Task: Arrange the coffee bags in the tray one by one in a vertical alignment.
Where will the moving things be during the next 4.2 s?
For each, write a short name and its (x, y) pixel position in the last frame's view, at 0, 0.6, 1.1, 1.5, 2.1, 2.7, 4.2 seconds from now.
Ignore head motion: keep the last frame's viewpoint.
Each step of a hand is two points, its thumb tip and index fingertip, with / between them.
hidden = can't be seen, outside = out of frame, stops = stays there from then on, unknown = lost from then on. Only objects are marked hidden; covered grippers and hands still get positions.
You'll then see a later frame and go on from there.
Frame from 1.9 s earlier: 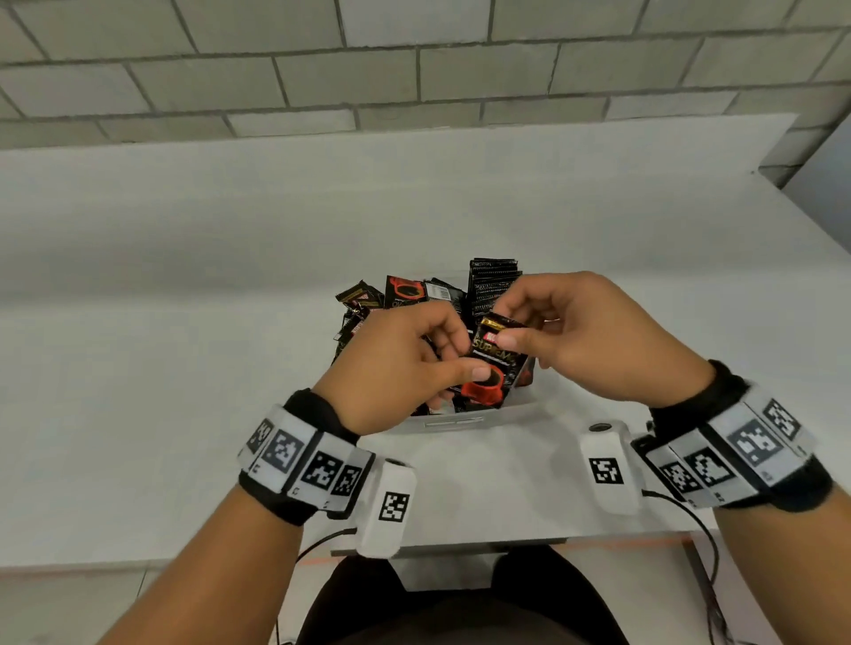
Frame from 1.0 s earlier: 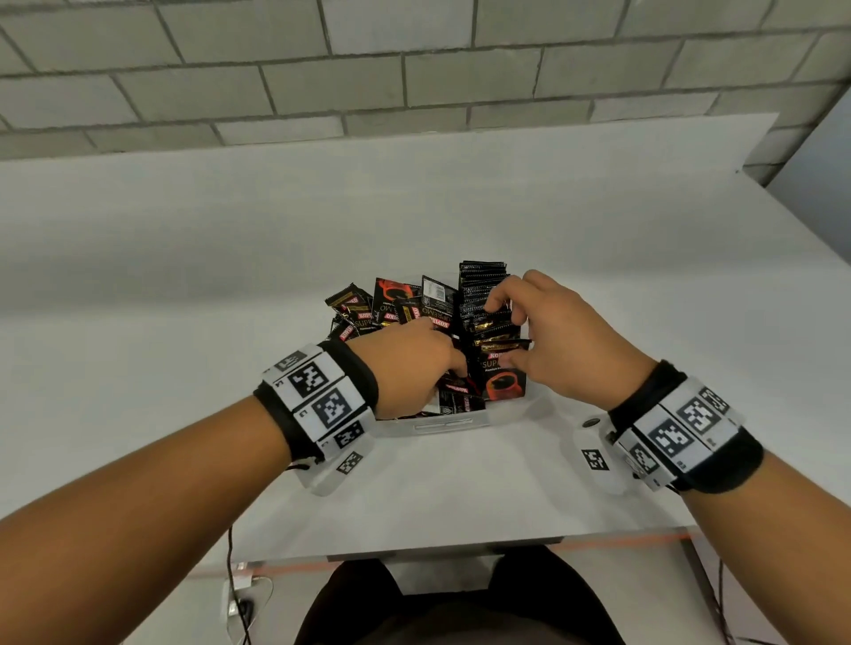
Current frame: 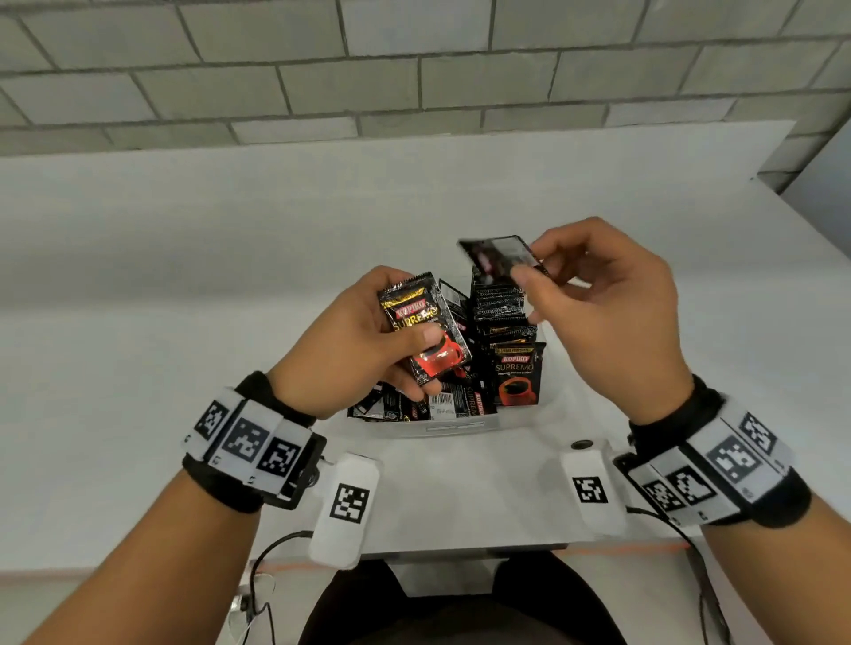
black and red coffee bag: (501, 257) (477, 359) (452, 359) (505, 350) (518, 378) (516, 386) hidden
black and red coffee bag: (425, 328) (431, 355) (517, 374) (521, 389) hidden hidden hidden
black and red coffee bag: hidden hidden hidden hidden (453, 365) (513, 342) (517, 381)
left hand: (437, 329)/(426, 297) (456, 364)/(452, 324) (443, 367)/(434, 338) (455, 380)/(469, 352) (430, 348)/(439, 343) (412, 402)/(438, 420) (427, 398)/(451, 352)
right hand: (520, 274)/(528, 260) (481, 341)/(475, 292) (521, 379)/(523, 337) (510, 339)/(498, 325) (519, 374)/(518, 331) (538, 331)/(524, 327) (523, 357)/(509, 355)

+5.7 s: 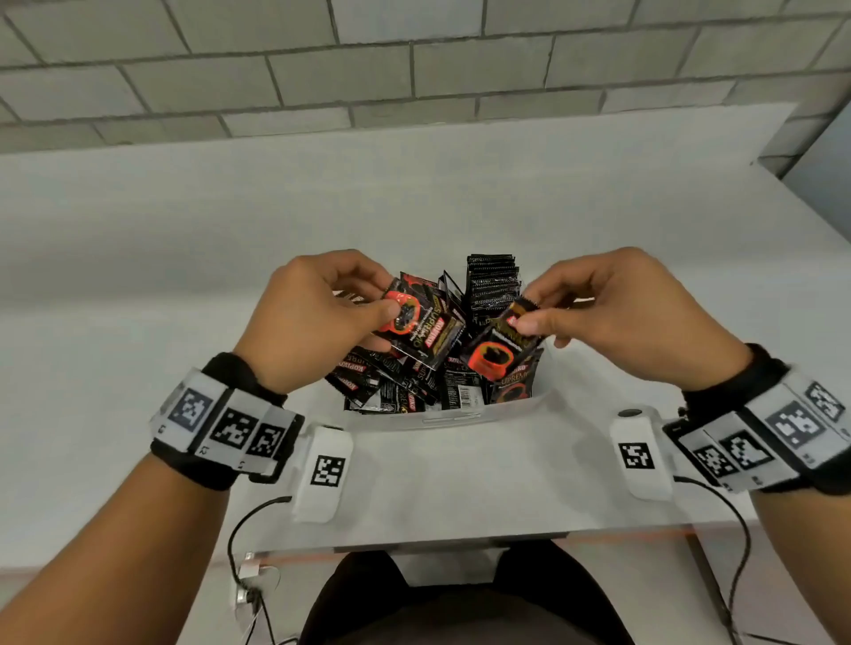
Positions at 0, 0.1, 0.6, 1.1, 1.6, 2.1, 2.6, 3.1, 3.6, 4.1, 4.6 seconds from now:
black and red coffee bag: (503, 343) (513, 375) (519, 386) (519, 386) hidden hidden hidden hidden hidden hidden hidden
black and red coffee bag: (420, 321) (412, 317) (462, 288) (534, 342) (524, 367) (512, 378) (517, 390) (517, 390) (517, 390) hidden hidden
black and red coffee bag: hidden hidden hidden hidden (435, 341) (427, 345) (457, 349) (488, 337) (532, 320) (518, 376) (515, 382)
left hand: (396, 308)/(391, 291) (386, 304)/(379, 289) (424, 298)/(400, 302) (404, 393)/(439, 413) (422, 346)/(443, 334) (438, 353)/(427, 301) (494, 337)/(457, 271) (478, 345)/(465, 333) (445, 395)/(465, 348) (446, 382)/(460, 356) (440, 331)/(449, 338)
right hand: (519, 323)/(524, 307) (517, 354)/(514, 336) (506, 323)/(506, 289) (550, 336)/(550, 321) (526, 359)/(526, 337) (517, 388)/(510, 358) (473, 356)/(472, 323) (507, 314)/(505, 297) (557, 304)/(564, 292) (529, 361)/(533, 355) (520, 384)/(520, 350)

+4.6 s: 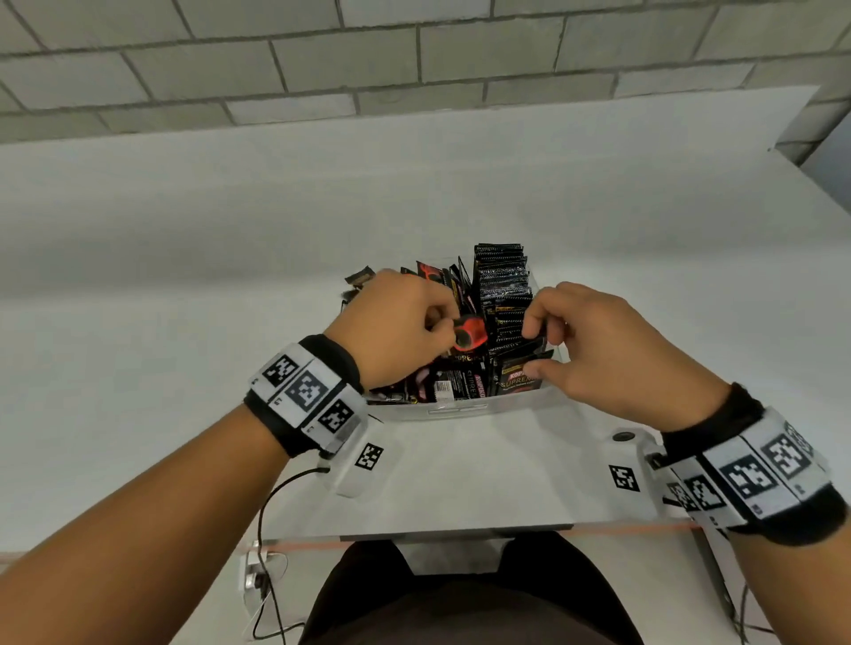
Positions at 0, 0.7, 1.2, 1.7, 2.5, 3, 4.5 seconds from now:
black and red coffee bag: (464, 334) (520, 266) (548, 374) (532, 361) (524, 368) (522, 373) hidden
bunch of coffee bags: hidden hidden hidden hidden hidden (460, 329) (445, 204)
left hand: (447, 320)/(455, 328) (458, 326)/(451, 315) (410, 303)/(423, 246) (459, 301)/(460, 250) (459, 349)/(451, 307) (460, 355)/(444, 303) (437, 200)/(447, 199)
right hand: (528, 375)/(528, 340) (537, 292)/(532, 280) (579, 362)/(556, 356) (567, 341)/(569, 333) (532, 366)/(529, 348) (526, 367)/(487, 344) (436, 324)/(472, 286)

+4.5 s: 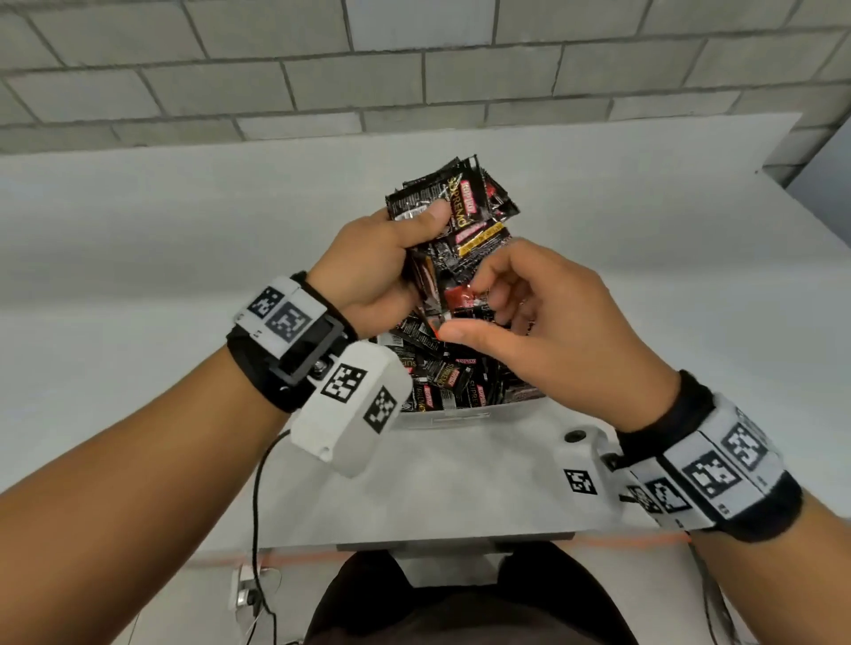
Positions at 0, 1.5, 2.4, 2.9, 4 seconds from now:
bunch of coffee bags: (452, 219) (390, 290) (396, 310) (398, 316) (403, 322)
black and red coffee bag: (456, 293) (524, 367) (532, 391) hidden hidden
left hand: (445, 215)/(453, 214) (391, 314)/(386, 276) (399, 331)/(394, 289) (399, 335)/(395, 296) (408, 341)/(403, 302)
right hand: (446, 332)/(480, 297) (553, 345)/(555, 340) (516, 383)/(514, 300) (504, 380)/(492, 294) (506, 391)/(485, 371)

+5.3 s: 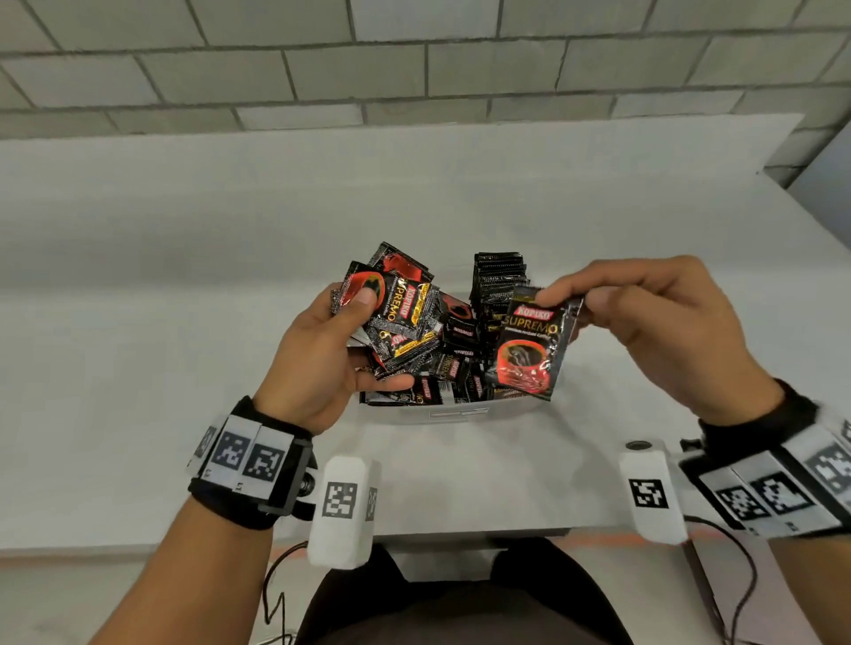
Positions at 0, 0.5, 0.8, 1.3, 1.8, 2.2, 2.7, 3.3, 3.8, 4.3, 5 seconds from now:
bunch of coffee bags: (394, 310) (408, 320) (406, 317) (409, 318) (407, 318) (405, 318) (398, 321) (401, 315) (435, 314) (351, 271) (409, 279)
black and red coffee bag: (529, 346) (523, 353) (525, 368) (518, 376) (518, 384) hidden hidden hidden hidden hidden hidden
black and red coffee bag: (390, 295) (406, 310) (406, 308) (409, 309) (409, 309) (406, 307) (398, 312) (401, 307) (432, 314) (353, 262) (429, 256)
left hand: (373, 293)/(387, 291) (390, 302)/(401, 301) (389, 301)/(400, 298) (394, 302)/(403, 300) (393, 303)/(402, 301) (390, 302)/(399, 300) (384, 305)/(391, 304) (386, 300)/(395, 297) (415, 309)/(428, 295) (332, 257)/(339, 251) (411, 274)/(403, 253)
right hand: (573, 299)/(549, 294) (537, 333)/(532, 334) (534, 350)/(521, 346) (527, 380)/(532, 356) (522, 392)/(499, 343) (521, 374)/(496, 392) (497, 387)/(507, 400) (484, 302)/(472, 302) (471, 296)/(474, 268) (453, 218)/(445, 218) (455, 267)/(450, 241)

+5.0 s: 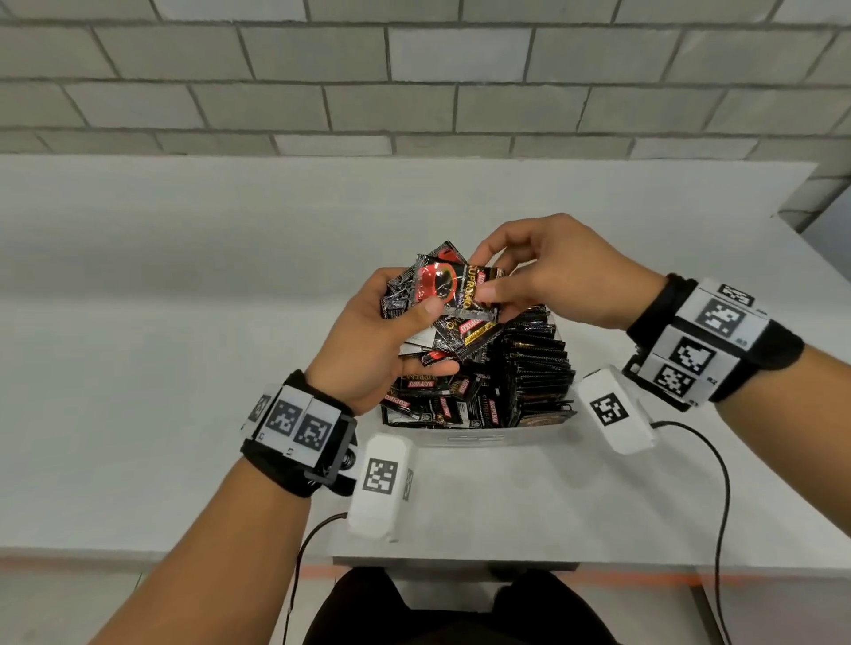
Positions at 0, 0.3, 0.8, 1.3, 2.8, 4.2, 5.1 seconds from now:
bunch of coffee bags: (436, 306) (377, 278) (375, 310) (385, 314) (452, 360) (435, 307) (423, 303)
black and red coffee bag: (456, 285) (484, 253) (474, 315) (475, 311) (482, 301) hidden hidden
black and red coffee bag: hidden hidden hidden hidden hidden (465, 272) (470, 309)
left hand: (438, 302)/(431, 280) (374, 281)/(361, 264) (371, 306)/(361, 287) (380, 311)/(371, 292) (454, 361)/(476, 324) (439, 299)/(435, 279) (456, 307)/(437, 280)
right hand: (481, 297)/(477, 271) (506, 242)/(494, 214) (474, 293)/(477, 286) (485, 291)/(484, 284) (482, 289)/(483, 280) (486, 280)/(477, 240) (469, 317)/(462, 271)

